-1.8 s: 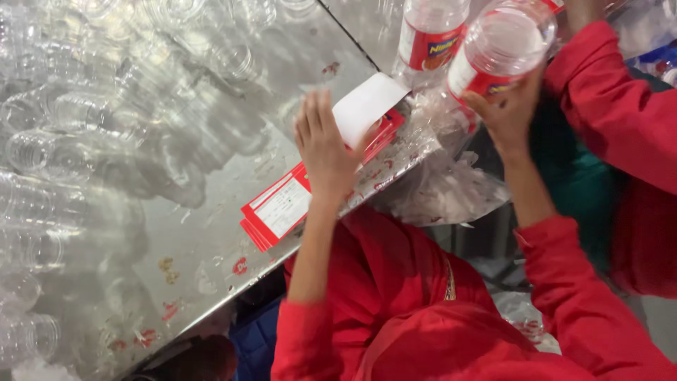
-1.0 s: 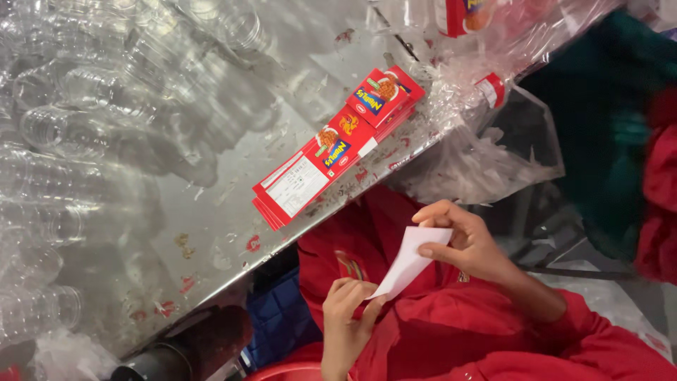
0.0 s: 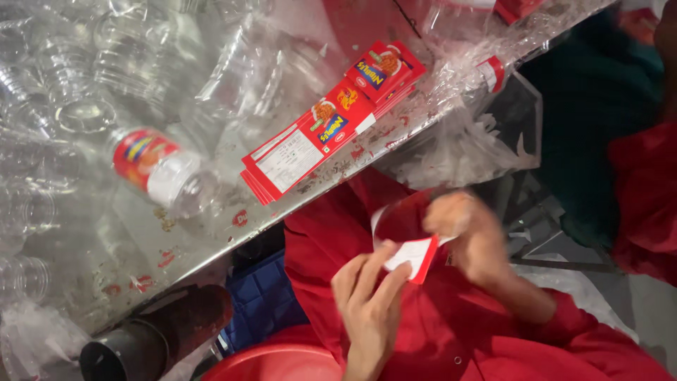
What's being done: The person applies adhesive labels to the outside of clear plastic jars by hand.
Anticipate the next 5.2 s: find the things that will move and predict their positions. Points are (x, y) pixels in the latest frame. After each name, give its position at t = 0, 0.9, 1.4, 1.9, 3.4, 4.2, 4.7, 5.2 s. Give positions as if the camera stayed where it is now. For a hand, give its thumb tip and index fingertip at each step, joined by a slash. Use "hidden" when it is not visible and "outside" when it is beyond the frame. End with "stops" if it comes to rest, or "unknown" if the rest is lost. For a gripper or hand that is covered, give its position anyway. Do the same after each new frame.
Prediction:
red adhesive label with white back: (407, 241) (374, 234) (363, 222) (380, 223) (306, 256) (317, 270) (411, 289) (487, 254)
left hand: (401, 276)/(400, 269) (390, 272)/(382, 265) (383, 262)/(383, 251) (393, 263)/(390, 262) (301, 282)/(298, 285) (320, 294)/(312, 298) (400, 317)/(400, 300) (267, 72)/(262, 34)
right hand: (455, 222)/(447, 230) (411, 258)/(409, 242) (397, 255)/(390, 245) (405, 239)/(401, 245) (390, 195)/(402, 169) (349, 76)/(351, 4) (420, 280)/(408, 260) (515, 245)/(516, 229)

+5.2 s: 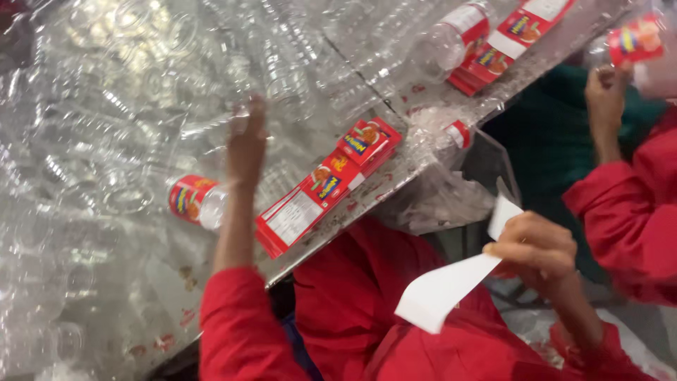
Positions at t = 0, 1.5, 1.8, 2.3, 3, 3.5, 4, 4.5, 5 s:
red adhesive label with white back: (465, 273) (443, 336) (376, 273) (378, 260) (421, 212) (444, 66) (414, 78) stops
clear plastic jar: hidden (460, 339) (396, 259) (386, 257) (422, 214) (432, 57) (415, 75) stops
red adhesive label with white back: hidden hidden hidden hidden hidden (430, 219) (420, 275) (404, 251) (389, 216)
left hand: (264, 129)/(257, 100) (399, 367)/(392, 322) (374, 309)/(343, 284) (370, 288)/(361, 260) (421, 275)/(418, 269) (439, 102)/(426, 54) (397, 251)/(397, 243) (415, 290)/(407, 294) (384, 296)/(391, 281)
right hand: (489, 262)/(487, 247) (440, 299)/(404, 271) (425, 256)/(447, 219) (415, 291)/(417, 285) (421, 244)/(416, 213) (439, 226)/(440, 220) (415, 276)/(417, 239) (417, 251)/(424, 272) (482, 233)/(472, 243)

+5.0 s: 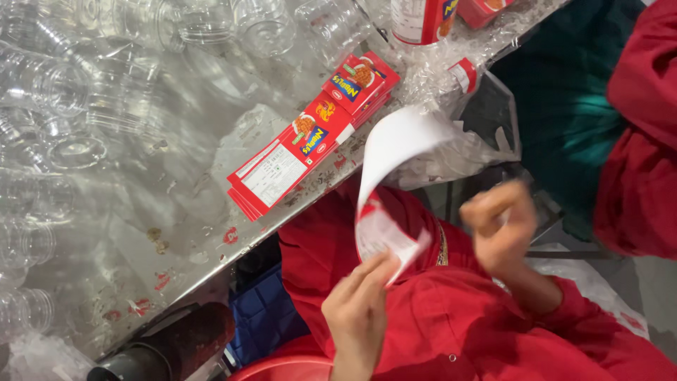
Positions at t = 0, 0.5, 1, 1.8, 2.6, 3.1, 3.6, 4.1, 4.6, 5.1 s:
red adhesive label with white back: (386, 190) (349, 228) (376, 222) (378, 225) (439, 200) (505, 213) (580, 220) (446, 322) (455, 325) (381, 219)
clear plastic jar: hidden hidden hidden hidden hidden hidden (378, 258) (438, 315) (463, 329) (385, 215)
left hand: (379, 275)/(386, 261) (383, 274)/(348, 241) (393, 268)/(396, 256) (393, 262)/(393, 255) (396, 231)/(395, 202) outside (382, 298)/(366, 300) (417, 328)/(406, 309) (403, 355)/(404, 300) (380, 264)/(346, 231)
right hand: (487, 211)/(474, 220) (413, 252)/(411, 231) (401, 269)/(402, 254) (459, 188)/(445, 204) (476, 214)/(471, 207) (546, 194)/(541, 189) (648, 225)/(646, 213) (449, 303)/(427, 259) (421, 310)/(395, 267) (413, 250)/(423, 245)

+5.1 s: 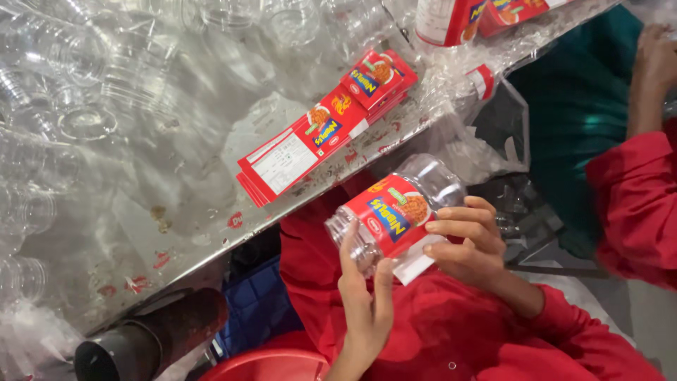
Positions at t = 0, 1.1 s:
red adhesive label with white back: (391, 215) (455, 50)
clear plastic jar: (397, 212) (461, 18)
left hand: (387, 260)/(355, 225) (367, 91)/(337, 33)
right hand: (422, 249)/(433, 244) (448, 70)/(478, 16)

